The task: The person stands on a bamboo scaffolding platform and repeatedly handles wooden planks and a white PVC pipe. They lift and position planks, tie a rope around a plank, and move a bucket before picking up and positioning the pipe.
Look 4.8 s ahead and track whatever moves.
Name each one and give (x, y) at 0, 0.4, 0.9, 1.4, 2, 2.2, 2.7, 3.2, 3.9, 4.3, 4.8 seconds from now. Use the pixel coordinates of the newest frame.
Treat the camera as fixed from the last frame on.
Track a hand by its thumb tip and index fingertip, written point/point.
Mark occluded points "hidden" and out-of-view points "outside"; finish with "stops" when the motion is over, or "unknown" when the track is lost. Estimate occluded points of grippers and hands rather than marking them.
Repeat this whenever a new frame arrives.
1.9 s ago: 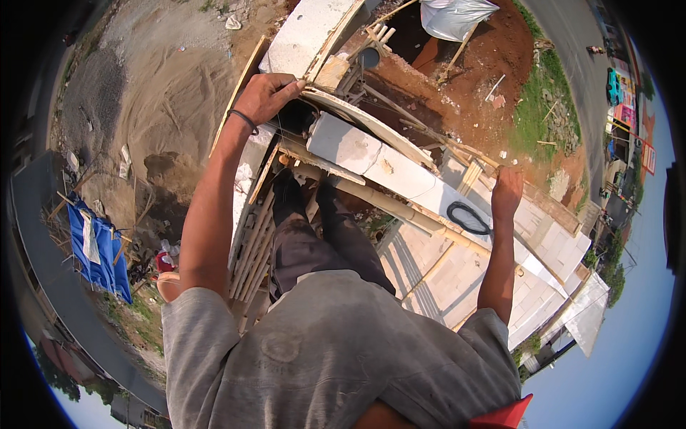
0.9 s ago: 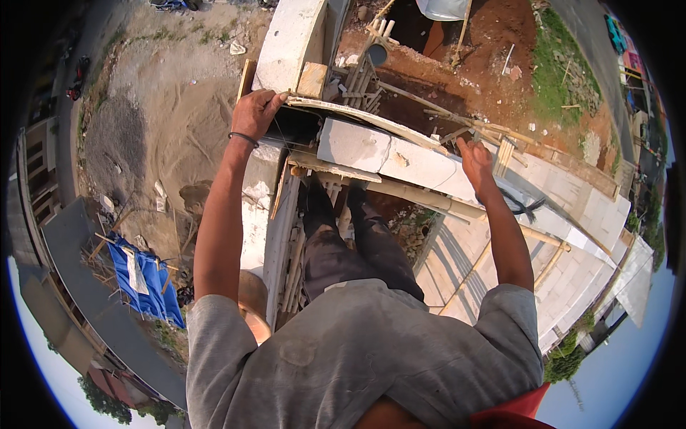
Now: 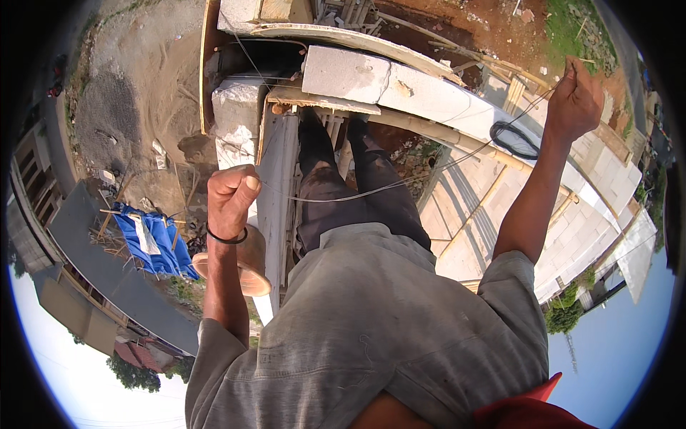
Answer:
thin strand of tie wire: (429, 175) (436, 171) (354, 188) (340, 141) (323, 88) (323, 85) (326, 66) (327, 40) (322, 31) (320, 29) hidden
grey weathered plywood panel: (364, 43) (364, 43) (364, 43) (364, 43) (364, 43) (364, 43) (364, 43) (353, 40) (347, 37) (364, 47) (372, 47)
left hand: (257, 177)/(245, 196) (368, 204)/(356, 204) (318, 25)/(317, 18) unknown
right hand: (564, 73)/(570, 61) (569, 104)/(564, 73) (358, 70)/(349, 59) (331, 40)/(323, 40) (326, 90)/(326, 92) (332, 87)/(329, 91) (331, 77)/(323, 76) (325, 54)/(324, 49) (312, 44)/(311, 47) (311, 44)/(305, 45) (301, 58)/(301, 60)

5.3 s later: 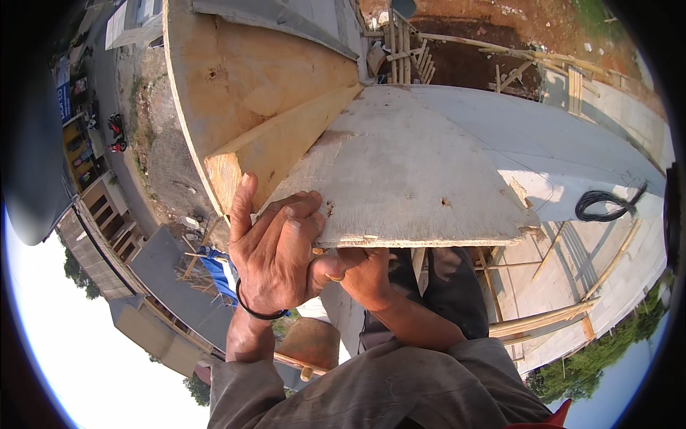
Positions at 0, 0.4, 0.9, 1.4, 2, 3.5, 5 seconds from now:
thin strand of tie wire: hidden hidden (328, 173) (327, 163) (245, 254) (379, 216) (404, 265)
grey weathered plywood panel: (402, 177) (405, 171) (414, 158) (399, 170) stops
left hand: (354, 268)/(308, 226) (351, 252)/(312, 215) (315, 164)/(328, 154) (319, 114)/(316, 107) (108, 241)/(110, 245) (401, 276)/(364, 236) (357, 223)/(369, 225)
right hand: (322, 245)/(322, 232) (329, 234)/(325, 217) (332, 205)/(343, 181) (336, 211)/(325, 204) (349, 251)/(339, 259) (385, 242)/(381, 248) (507, 356)/(482, 320)

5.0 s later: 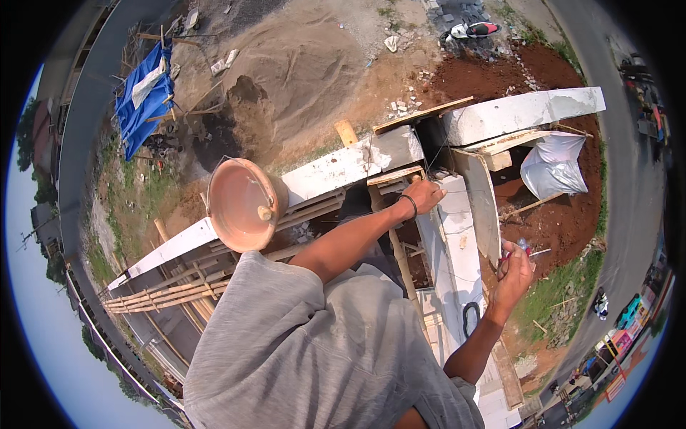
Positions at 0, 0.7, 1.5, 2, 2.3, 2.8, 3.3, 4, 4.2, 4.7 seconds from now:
thin strand of tie wire: (466, 223) (450, 225) (446, 230) (451, 231) (454, 229) (453, 231) (453, 230) (450, 231) (444, 220) (424, 203)
left hand: (445, 194)/(432, 199) (402, 191)/(387, 197) (398, 185)/(384, 191) (402, 181)/(396, 183) (396, 195)/(399, 192) (371, 175)/(370, 174) (361, 173)/(359, 173) (355, 185)/(353, 188) (356, 184)/(354, 188) (361, 191)/(363, 195)
right hand: (520, 251)/(508, 246) (419, 240)/(413, 237) (432, 246)/(421, 248) (431, 251)/(419, 254) (431, 249)/(419, 251) (431, 251)/(421, 253) (430, 249)/(419, 251) (417, 250)/(401, 259) (403, 237)/(388, 249) (376, 191)/(364, 196)

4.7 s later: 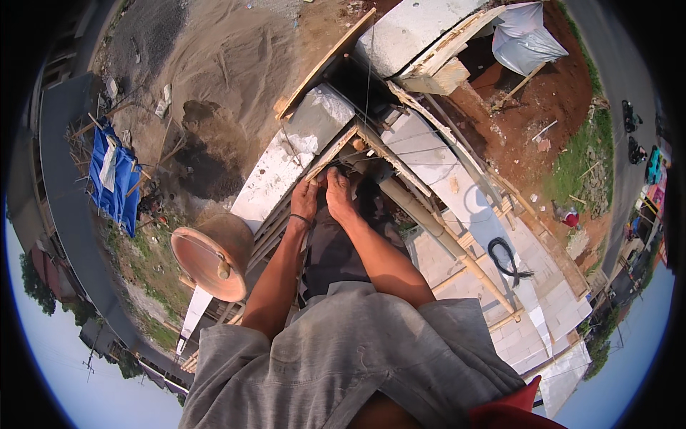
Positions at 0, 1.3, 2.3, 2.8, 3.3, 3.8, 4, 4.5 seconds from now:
thin strand of tie wire: (391, 153) (395, 147) (385, 153) (389, 152) (385, 148) (388, 145) (395, 140) (375, 142)
left hand: (314, 178)/(320, 179) (303, 180)/(302, 183) (308, 178)/(311, 177) (314, 176)/(313, 172) (291, 176)/(304, 172) (296, 184)/(295, 184) (308, 186)/(303, 183) (278, 186)/(279, 192)
right hand: (332, 169)/(323, 179) (323, 175)/(329, 178) (296, 199)/(293, 202) (320, 197)/(323, 194) (309, 178)/(309, 178) (296, 174)/(293, 176) (292, 187)/(287, 185) (282, 188)/(288, 180)

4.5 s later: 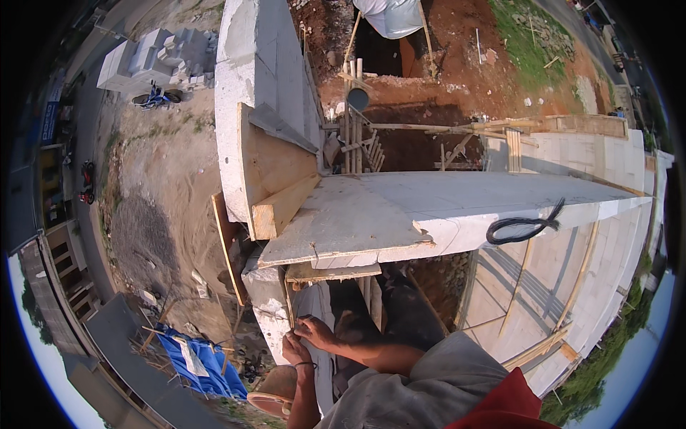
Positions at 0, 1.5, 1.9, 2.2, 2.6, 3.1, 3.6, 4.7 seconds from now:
thin strand of tie wire: (311, 268) (310, 280) (311, 288) (305, 292) (322, 281) (315, 280) (315, 280) hidden
left hand: (289, 333)/(296, 333) (289, 332)/(290, 331) (307, 330)/(311, 335) (314, 326)/(320, 333) (320, 299)/(325, 302) (315, 304)/(323, 302) (311, 336)/(284, 331) (318, 321)/(290, 320)
right hand: (296, 330)/(297, 320) (303, 318)/(308, 320) (310, 310)/(312, 315) (317, 315)/(315, 303) (327, 312)/(330, 309) (371, 301)/(365, 292) (369, 256)/(367, 248) (370, 243)/(369, 234)

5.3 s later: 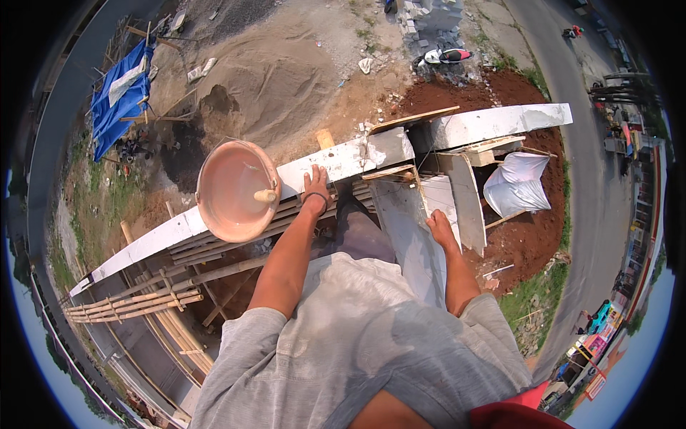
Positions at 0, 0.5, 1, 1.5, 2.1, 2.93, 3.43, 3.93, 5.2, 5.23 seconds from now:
orange plastic bucket: (238, 191) (238, 191) (238, 191) (241, 196) (246, 194) (203, 202) (204, 196) (206, 192) (194, 161) (194, 161)
left hand: (333, 198)/(321, 170) (335, 204)/(326, 180) (273, 262)/(270, 265) (237, 250)/(249, 246) (230, 242)/(238, 232) (189, 247)/(199, 242) (184, 241)/(192, 238) (176, 245)/(182, 242) (386, 296)/(396, 299) (386, 299)/(396, 302)
right hand: (427, 221)/(433, 219) (421, 223)/(427, 220) (393, 197)/(398, 196) (393, 208)/(393, 208) (246, 142)/(253, 143) (187, 163)/(196, 163) (192, 161)/(198, 165) (201, 164)/(206, 167) (258, 169)/(258, 147) (258, 168)/(259, 147)

